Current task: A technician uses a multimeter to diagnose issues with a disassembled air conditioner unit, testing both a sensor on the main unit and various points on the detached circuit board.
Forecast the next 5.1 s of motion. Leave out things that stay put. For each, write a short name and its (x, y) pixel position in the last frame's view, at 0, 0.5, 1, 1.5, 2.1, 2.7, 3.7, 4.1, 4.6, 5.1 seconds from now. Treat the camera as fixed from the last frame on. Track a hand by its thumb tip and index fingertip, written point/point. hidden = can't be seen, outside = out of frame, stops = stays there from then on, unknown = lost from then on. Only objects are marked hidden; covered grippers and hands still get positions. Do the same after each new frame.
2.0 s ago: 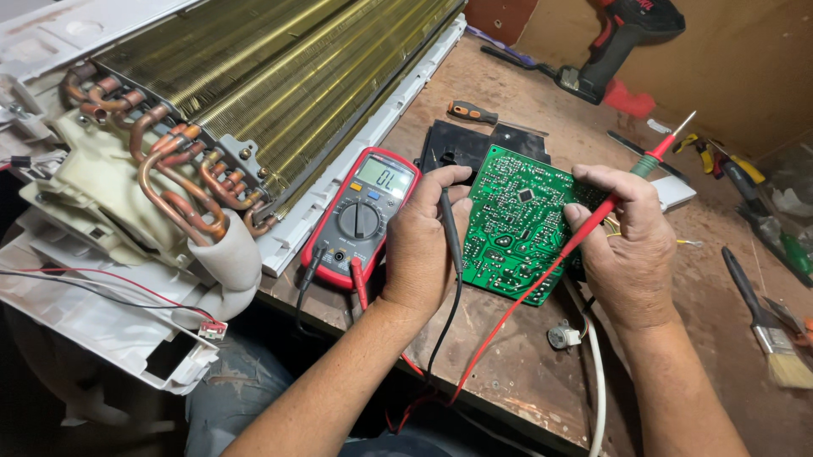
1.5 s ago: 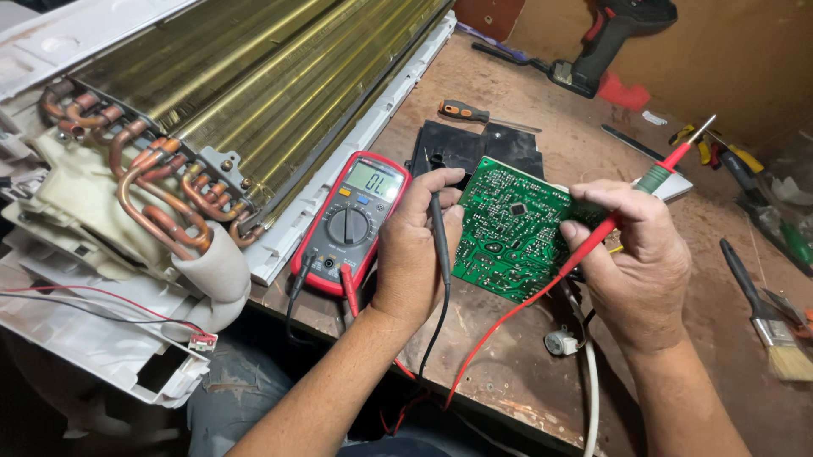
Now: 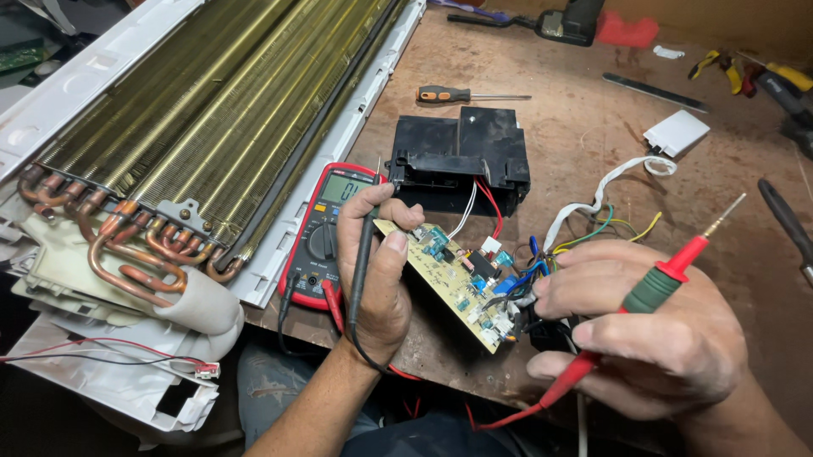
green circuit board: (457, 282) (457, 280) (480, 239) (479, 219) (495, 222) (495, 220) (492, 219) (492, 217) (489, 224) (487, 229)
red multimeter probe: (633, 311) (559, 298) (604, 205) (572, 186) (569, 189) (564, 191) (603, 197) (576, 212) (572, 222) (577, 219)
black multimeter probe: (363, 264) (364, 266) (398, 231) (417, 194) (456, 250) (480, 204) (479, 204) (478, 210) (473, 215) (451, 211)
left hand: (396, 241)/(388, 192) (399, 238)/(390, 191) (428, 181)/(420, 156) (433, 148)/(414, 125) (465, 183)/(436, 124) (490, 174)/(485, 121) (491, 171)/(488, 129) (491, 171)/(487, 130) (491, 177)/(481, 128) (489, 178)/(478, 138)
right hand: (535, 371)/(592, 334) (504, 345)/(529, 310) (551, 248)/(583, 208) (542, 189)/(556, 169) (538, 193)/(546, 174) (531, 188)/(536, 171) (578, 187)/(583, 130) (548, 209)/(567, 161) (543, 217)/(553, 164) (549, 217)/(558, 167)

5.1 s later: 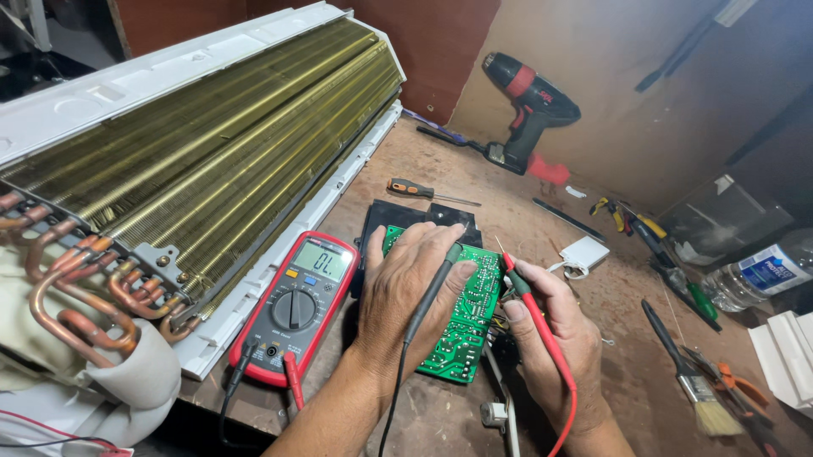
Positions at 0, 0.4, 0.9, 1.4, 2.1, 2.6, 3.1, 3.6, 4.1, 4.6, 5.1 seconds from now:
red multimeter probe: (533, 311) (529, 310) (530, 313) (538, 314) (545, 329) (543, 320) stops
black multimeter probe: (432, 289) (421, 289) (411, 291) (401, 298) stops
left hand: (471, 265)/(460, 231) (462, 262)/(462, 252) (452, 264)/(456, 257) (452, 273)/(448, 274) (456, 272)/(455, 274) (457, 271)/(454, 275) (458, 273)/(455, 277) (457, 271)/(454, 277) stops

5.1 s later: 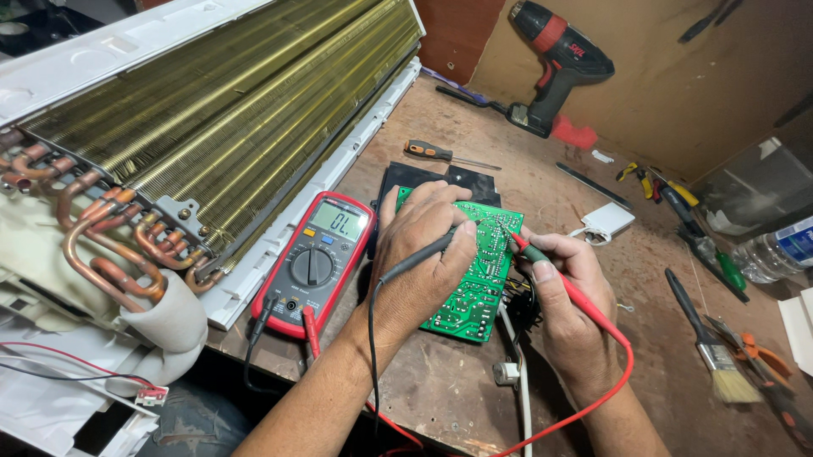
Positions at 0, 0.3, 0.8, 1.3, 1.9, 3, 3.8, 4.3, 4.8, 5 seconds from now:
green circuit board: (475, 269) (474, 271) (475, 269) (474, 270) (474, 272) (493, 276) (498, 291) (494, 289) (498, 291) (500, 290)
red multimeter probe: (567, 284) (565, 283) (565, 283) (565, 282) (565, 283) (580, 303) (574, 331) (566, 310) stops
black multimeter probe: (419, 256) (418, 257) (420, 255) (419, 255) (419, 256) (431, 292) (433, 318) (432, 299) (439, 298) (439, 296)
left hand: (470, 231)/(467, 237) (467, 232)/(463, 237) (466, 233)/(462, 241) (466, 231)/(461, 238) (471, 227)/(463, 237) (485, 253)/(480, 244) (482, 286)/(484, 263) (497, 259)/(491, 247) (503, 262)/(496, 251) (502, 259)/(497, 250)
right hand: (539, 266)/(532, 240) (539, 264)/(533, 241) (539, 264)/(533, 241) (539, 262)/(531, 240) (538, 258)/(530, 241) (544, 267)/(564, 237) (542, 279)/(562, 267) (543, 259)/(561, 249) stops

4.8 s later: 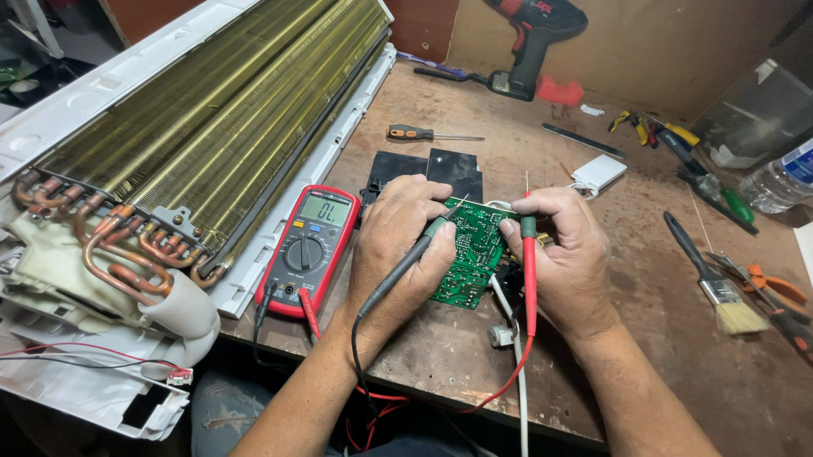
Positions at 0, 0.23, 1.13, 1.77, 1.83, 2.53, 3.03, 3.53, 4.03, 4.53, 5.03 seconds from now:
red multimeter probe: (530, 263) (530, 261) (528, 254) (565, 257) (569, 260) (567, 259) (562, 255) (556, 262) stops
right hand: (503, 217)/(518, 205) (504, 217)/(518, 204) (502, 213)/(519, 199) (513, 221)/(511, 208) (513, 225)/(510, 214) (509, 230)/(504, 221) (507, 228)/(504, 212) (496, 238)/(503, 217) (503, 243)/(504, 223) stops

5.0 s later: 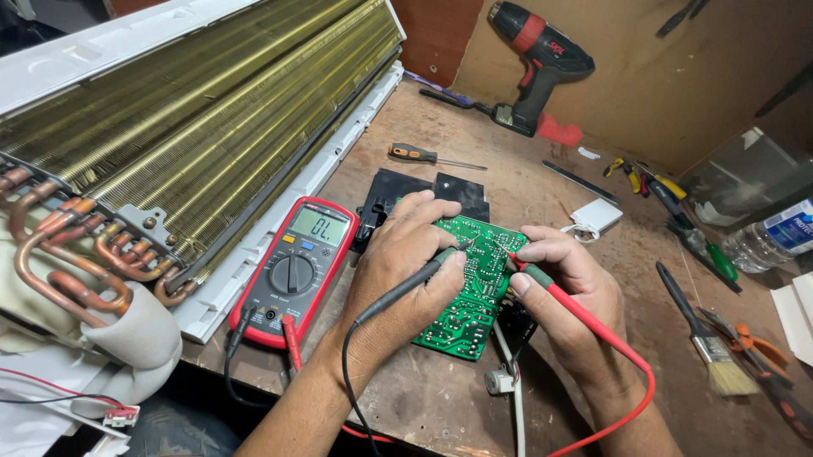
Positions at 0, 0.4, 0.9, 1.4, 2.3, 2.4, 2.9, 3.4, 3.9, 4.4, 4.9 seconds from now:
green circuit board: (470, 284) (469, 283) (478, 286) (473, 290) (427, 333) (420, 327) (411, 327) (470, 290) (465, 283) (461, 285) (458, 290)
red multimeter probe: (574, 307) (575, 308) (607, 310) (584, 351) outside outside outside (576, 352) (553, 301) (583, 342) (593, 314)
black multimeter probe: (404, 287) (402, 292) (410, 307) (396, 294) (306, 317) (304, 319) (297, 320) (389, 267) (424, 261) stops
left hand: (457, 259)/(455, 253) (456, 271)/(455, 264) (462, 274)/(461, 261) (437, 248)/(441, 228) (335, 276)/(362, 258) (332, 275)/(359, 260) (326, 272)/(355, 259) (443, 218)/(458, 210) (474, 223)/(468, 209) stops
right hand: (519, 282)/(520, 259) (519, 280)/(519, 258) (555, 263)/(553, 234) (528, 284)/(536, 275) (472, 436)/(464, 433) (459, 444)/(451, 439) (445, 445)/(439, 436) (524, 294)/(538, 282) (506, 247)/(519, 234) (534, 296)/(520, 241) (530, 257)/(510, 232)

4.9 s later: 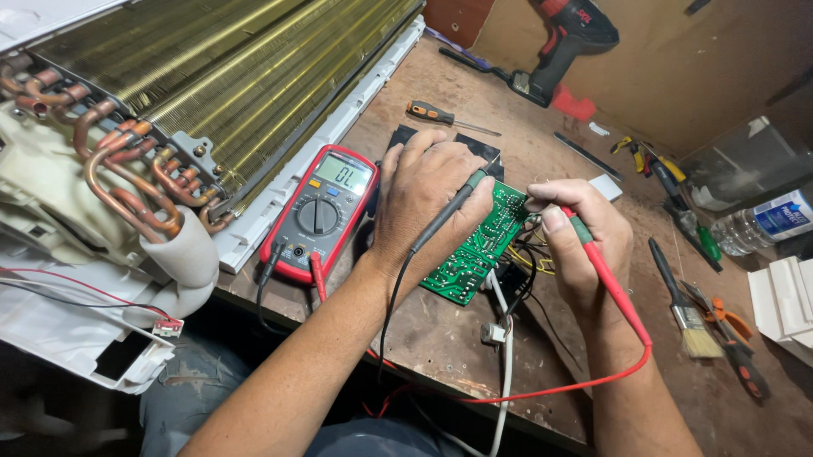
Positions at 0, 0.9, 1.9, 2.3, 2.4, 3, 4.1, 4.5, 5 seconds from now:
red multimeter probe: (600, 267) (574, 263) (570, 263) (574, 266) stops
black multimeter probe: (446, 212) (440, 214) (437, 218) (436, 219) (435, 220) (433, 217) stops
left hand: (494, 183)/(488, 168) (480, 179)/(485, 155) (486, 180)/(486, 165) (505, 195)/(485, 185) (506, 199)/(484, 191) (508, 200)/(485, 199) (496, 193)/(483, 204) (497, 195)/(484, 207) (501, 197)/(486, 209)
right hand: (549, 213)/(531, 190) (512, 218)/(532, 213) (511, 214)/(526, 212) (513, 214)/(527, 213) (512, 215)/(527, 213) (514, 213)/(527, 214) (516, 219)/(525, 219) stops

